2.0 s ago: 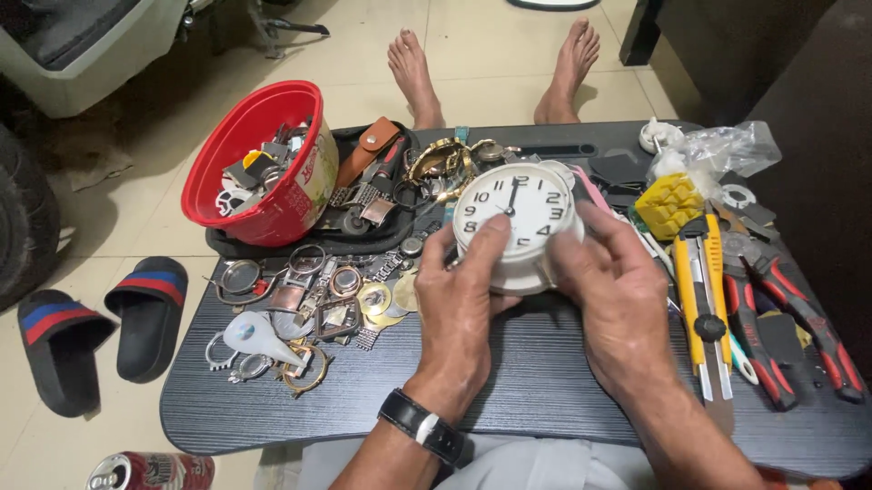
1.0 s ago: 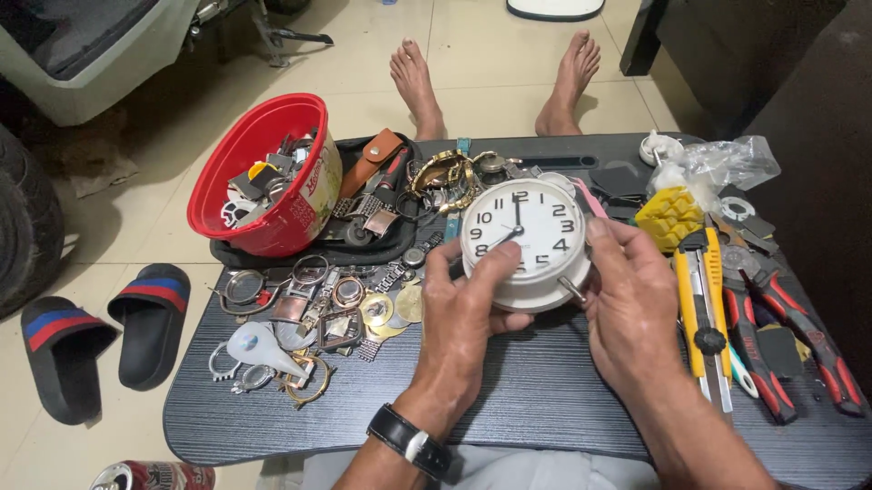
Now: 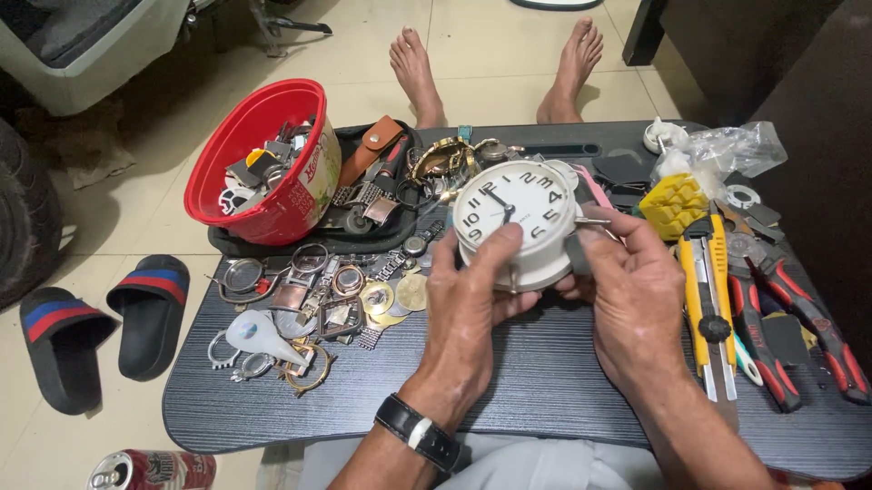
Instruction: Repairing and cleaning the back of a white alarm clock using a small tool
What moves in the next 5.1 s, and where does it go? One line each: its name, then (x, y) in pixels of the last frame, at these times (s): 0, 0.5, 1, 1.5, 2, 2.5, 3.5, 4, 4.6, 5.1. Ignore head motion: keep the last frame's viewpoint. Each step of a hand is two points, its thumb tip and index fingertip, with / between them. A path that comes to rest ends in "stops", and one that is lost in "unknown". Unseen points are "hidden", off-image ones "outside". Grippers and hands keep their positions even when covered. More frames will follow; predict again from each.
white alarm clock: (515, 222) (506, 222) (506, 219) (497, 216) (489, 216) (503, 220) (520, 225) (517, 222) (519, 226) (528, 226)
small dark sandpaper square: (578, 255) (563, 246) hidden hidden hidden (559, 246) (560, 246) (561, 246) hidden hidden
left hand: (512, 242)/(484, 216) (512, 241)/(463, 224) (529, 254)/(443, 217) (524, 252)/(437, 215) (498, 236)/(453, 216) (503, 239)/(459, 224) (496, 234)/(473, 232) (494, 227)/(485, 228) (499, 237)/(480, 231) (502, 237)/(496, 237)
right hand: (582, 239)/(587, 213) (573, 231)/(585, 242) (574, 239)/(560, 247) (565, 243)/(557, 238) (543, 252)/(552, 229) (567, 240)/(571, 229) (595, 227)/(573, 211) (584, 234)/(575, 209) (591, 223)/(570, 206) (612, 207)/(579, 207)

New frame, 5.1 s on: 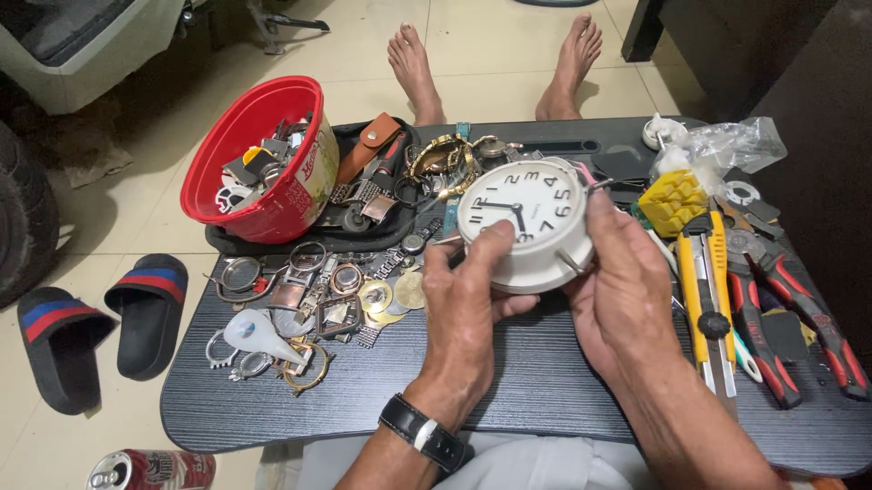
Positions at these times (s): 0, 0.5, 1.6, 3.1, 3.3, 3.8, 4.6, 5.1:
small dark sandpaper square: hidden hidden hidden (566, 252) (584, 242) (559, 254) (520, 273) (510, 279)
left hand: (498, 234)/(492, 235) (498, 239)/(476, 227) (487, 227)/(478, 225) (509, 246)/(487, 223) (520, 247)/(487, 238) (515, 246)/(488, 238) (502, 233)/(488, 238) (502, 234)/(468, 236)
right hand: (609, 204)/(576, 205) (588, 214)/(562, 198) (600, 213)/(570, 197) (578, 240)/(576, 211) (604, 222)/(586, 209) (602, 224)/(584, 210) (539, 265)/(585, 211) (527, 275)/(576, 206)

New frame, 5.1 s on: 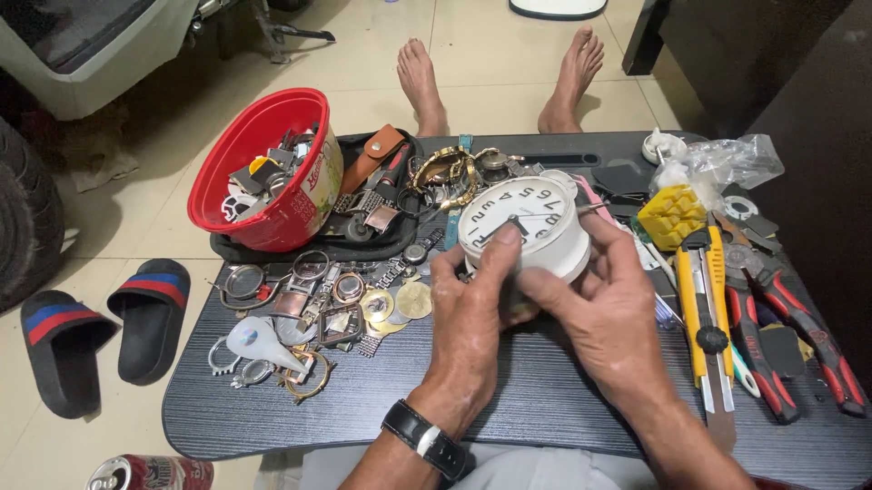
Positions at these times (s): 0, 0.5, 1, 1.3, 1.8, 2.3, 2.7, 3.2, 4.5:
white alarm clock: (523, 231) (500, 212) (491, 207) (484, 205) (487, 207) (517, 223) (523, 227) (517, 229) (517, 233)
small dark sandpaper square: (515, 290) (537, 382) (537, 382) (554, 360) (577, 330) (579, 350) (565, 277) (578, 245) (565, 261)
left hand: (506, 245)/(472, 245) (490, 219)/(448, 224) (474, 222)/(448, 219) (456, 222)/(446, 219) (458, 222)/(453, 216) (510, 239)/(462, 212) (525, 243)/(469, 204) (506, 228)/(461, 212) (517, 229)/(462, 213)
right hand: (532, 285)/(580, 217) (553, 277)/(587, 259) (497, 380)/(519, 303) (474, 443)/(473, 371) (546, 336)/(559, 305) (570, 346)/(584, 345) (585, 262)/(591, 253) (584, 233)/(588, 232) (588, 236)/(590, 244)

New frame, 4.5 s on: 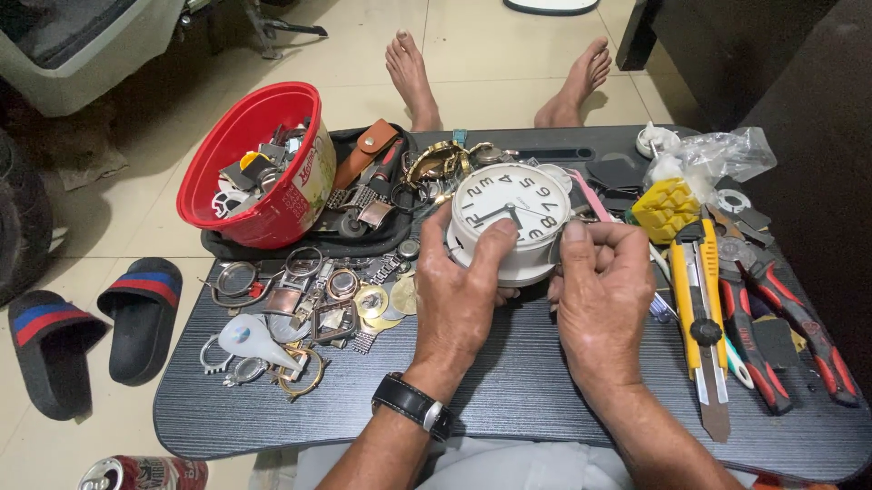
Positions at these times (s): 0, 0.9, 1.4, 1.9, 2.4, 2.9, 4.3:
small dark sandpaper square: (557, 249) (567, 247) (564, 252) (549, 252) (533, 253) (572, 239) (577, 224)
left hand: (509, 219)/(454, 204) (504, 218)/(454, 209) (510, 221)/(458, 207) (486, 210)/(452, 209) (516, 221)/(456, 203) (502, 219)/(458, 207) (527, 229)/(444, 205)
right hand: (581, 227)/(583, 234) (590, 218)/(597, 219) (586, 225)/(592, 230) (568, 230)/(579, 232) (556, 235)/(570, 229) (594, 222)/(598, 222) (558, 235)/(568, 218)

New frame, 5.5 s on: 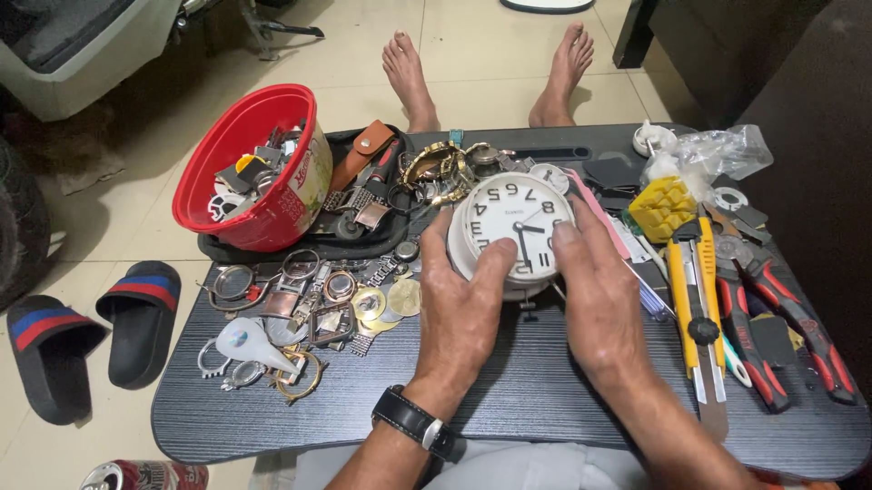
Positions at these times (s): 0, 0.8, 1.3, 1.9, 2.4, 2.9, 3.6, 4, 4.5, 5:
white alarm clock: (511, 233) (492, 219) (522, 245) (505, 227) (497, 223) (481, 214) (504, 231) (490, 223) stops
left hand: (503, 250)/(449, 209) (499, 241)/(433, 208) (519, 263)/(476, 222) (515, 220)/(473, 231) (504, 232)/(465, 241) (486, 224)/(460, 235) (521, 255)/(446, 202) (495, 238)/(427, 217) (485, 245)/(432, 212) (501, 261)/(436, 208)
right hand: (565, 235)/(574, 204) (544, 271)/(559, 227) (569, 214)/(557, 189) (555, 233)/(567, 200) (551, 235)/(563, 204) (530, 273)/(541, 227) (539, 233)/(567, 194) (533, 254)/(558, 219) (531, 279)/(562, 231) (529, 270)/(562, 224)

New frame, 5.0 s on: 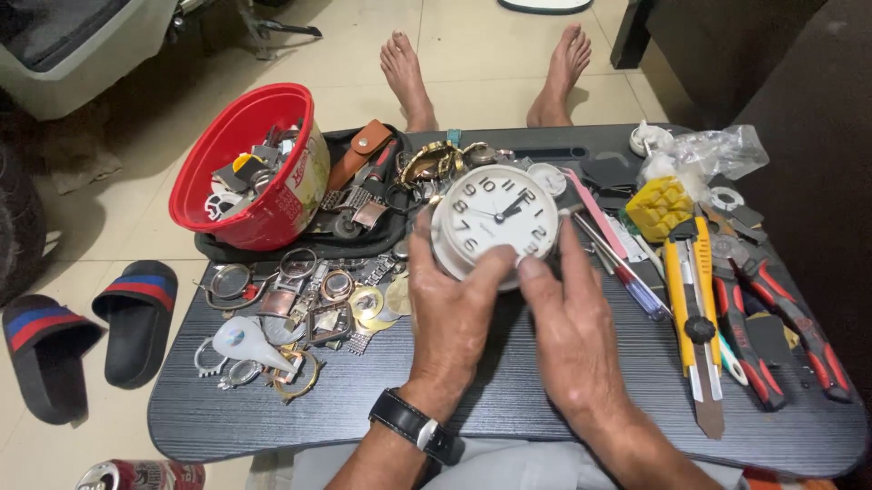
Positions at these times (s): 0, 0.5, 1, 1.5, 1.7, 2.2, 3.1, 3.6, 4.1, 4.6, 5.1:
white alarm clock: (496, 223) (491, 222) (511, 236) (502, 219) (492, 219) (505, 228) (519, 238) (492, 218) (486, 217) (501, 222) (491, 213)
left hand: (504, 258)/(438, 205) (501, 251)/(430, 210) (511, 265)/(456, 208) (470, 228)/(443, 230) (467, 227)/(409, 216) (496, 226)/(445, 212) (510, 261)/(461, 215) (490, 242)/(436, 216) (477, 227)/(418, 218) (506, 232)/(432, 217) (503, 245)/(427, 211)
right hand: (532, 268)/(565, 221) (538, 253)/(559, 208) (563, 227)/(562, 192) (538, 248)/(569, 202) (520, 290)/(551, 226) (547, 241)/(556, 194) (569, 183)/(532, 170) (553, 238)/(556, 204) (576, 232)/(549, 205) (551, 223)/(551, 214) (578, 244)/(584, 225)

